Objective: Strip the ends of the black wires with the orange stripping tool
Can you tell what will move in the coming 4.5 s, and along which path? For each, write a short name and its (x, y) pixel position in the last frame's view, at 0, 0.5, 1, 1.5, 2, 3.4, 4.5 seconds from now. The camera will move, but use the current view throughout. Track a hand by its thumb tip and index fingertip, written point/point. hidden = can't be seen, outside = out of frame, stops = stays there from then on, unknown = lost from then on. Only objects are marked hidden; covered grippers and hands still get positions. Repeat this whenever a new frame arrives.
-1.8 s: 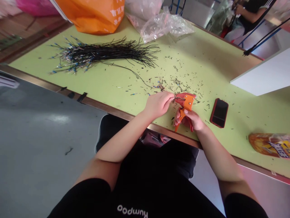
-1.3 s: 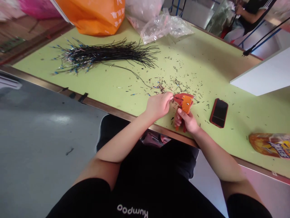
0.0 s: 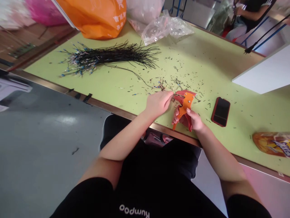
orange wire stripping tool: (186, 104) (186, 104) (185, 105) (217, 106) (194, 101) (189, 102) (189, 101)
short black wire: (175, 94) (175, 96) (174, 96) (152, 85) (170, 92) (179, 101) (179, 101)
left hand: (169, 95)/(172, 95) (167, 99)/(172, 96) (168, 99)/(171, 97) (152, 82)/(157, 87) (167, 92)/(168, 93) (175, 103)/(175, 107) (175, 103)/(174, 107)
right hand: (186, 108)/(177, 115) (180, 108)/(179, 117) (178, 108)/(181, 118) (208, 110)/(199, 118) (194, 105)/(182, 110) (190, 104)/(178, 100) (196, 104)/(176, 103)

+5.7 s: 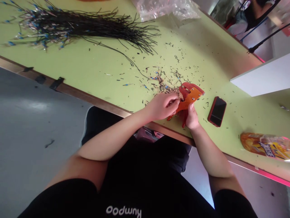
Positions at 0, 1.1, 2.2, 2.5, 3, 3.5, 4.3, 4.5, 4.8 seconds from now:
orange wire stripping tool: (189, 99) (209, 96) (189, 63) (177, 56) (181, 58) (181, 59) (182, 60) stops
left hand: (179, 102)/(172, 110) (179, 100)/(170, 107) (172, 89)/(168, 95) (165, 83)/(164, 90) (167, 84)/(163, 91) (167, 85)/(165, 92) (167, 87)/(166, 92) stops
right hand: (191, 102)/(174, 100) (213, 98)/(192, 105) (182, 101)/(177, 100) (174, 107)/(170, 105) (173, 109)/(172, 109) (173, 109)/(170, 109) (170, 109)/(168, 110) stops

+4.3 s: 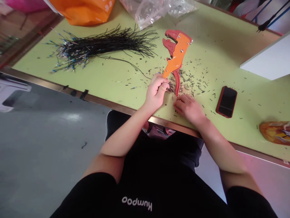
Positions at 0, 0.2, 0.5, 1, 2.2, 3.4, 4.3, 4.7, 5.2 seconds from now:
orange wire stripping tool: (178, 56) (178, 56) (179, 56) (180, 57) (179, 56) (183, 60) (206, 89) (193, 99) (191, 98)
short black wire: hidden hidden hidden hidden hidden hidden (171, 85) (175, 87) (176, 89)
right hand: (175, 105)/(174, 106) (175, 104)/(173, 105) (176, 104)/(174, 104) (181, 96)/(182, 98) (183, 98)/(177, 98) (198, 85)/(191, 80) (206, 89)/(191, 100) (198, 100)/(185, 114) (195, 99)/(184, 114)

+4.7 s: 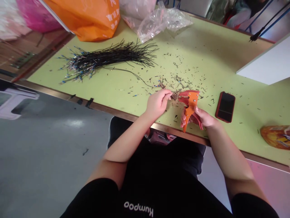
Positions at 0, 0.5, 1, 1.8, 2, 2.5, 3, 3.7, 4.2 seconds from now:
orange wire stripping tool: (191, 105) (190, 104) (188, 104) (189, 104) (215, 102) (192, 99) (188, 101) stops
short black wire: (174, 94) (175, 95) (174, 95) (174, 95) (162, 87) (171, 90) (174, 92) (175, 94) (176, 92)
left hand: (169, 93)/(171, 95) (170, 94)/(171, 96) (171, 95)/(172, 97) (166, 98)/(173, 96) (157, 87)/(161, 89) (167, 91)/(169, 92) (169, 93)/(171, 92) (171, 95)/(172, 97) (175, 92)/(175, 96)
right hand: (195, 106)/(185, 119) (193, 105)/(183, 119) (185, 106)/(182, 120) (184, 109)/(183, 120) (211, 103)/(198, 113) (194, 101)/(179, 109) (189, 108)/(176, 114) (187, 107)/(175, 113) (190, 107)/(177, 115)

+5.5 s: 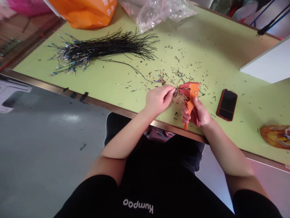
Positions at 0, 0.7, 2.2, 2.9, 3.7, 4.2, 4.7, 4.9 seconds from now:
short black wire: (176, 89) (174, 88) (184, 99) (184, 101) (178, 89) (175, 91) (174, 91) (168, 87)
left hand: (173, 90)/(174, 90) (168, 87)/(169, 89) (181, 101)/(181, 103) (182, 101)/(181, 104) (173, 91)/(174, 93) (173, 91)/(173, 93) (172, 92)/(172, 94) (161, 85)/(164, 88)
right hand: (195, 94)/(187, 112) (202, 97)/(192, 112) (192, 99)/(180, 104) (190, 98)/(183, 111) (203, 93)/(183, 114) (192, 99)/(183, 115) (189, 101)/(185, 116) (205, 99)/(191, 113)

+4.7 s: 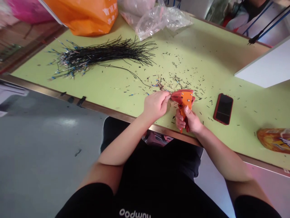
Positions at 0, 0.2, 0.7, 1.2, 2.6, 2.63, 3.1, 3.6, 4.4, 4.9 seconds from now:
orange wire stripping tool: (186, 102) (192, 102) (193, 100) (191, 100) (189, 100) (189, 100) (188, 102) (185, 104) stops
short black wire: (172, 95) (166, 91) (174, 95) (177, 98) (180, 104) (180, 104) (174, 94) (172, 96) stops
left hand: (170, 96)/(170, 98) (159, 90)/(162, 92) (171, 96)/(173, 97) (173, 99)/(175, 100) (179, 106)/(177, 109) (179, 105)/(177, 108) (170, 95)/(170, 97) (169, 97)/(170, 98) (168, 97)/(170, 98) (167, 96)/(169, 96)
right hand: (186, 105)/(182, 120) (201, 103)/(188, 117) (202, 101)/(181, 114) (197, 104)/(178, 111) (183, 106)/(181, 114) (183, 106)/(182, 114) (201, 100)/(179, 113) (189, 103)/(179, 115) (185, 105)/(181, 117) (182, 108)/(182, 119)

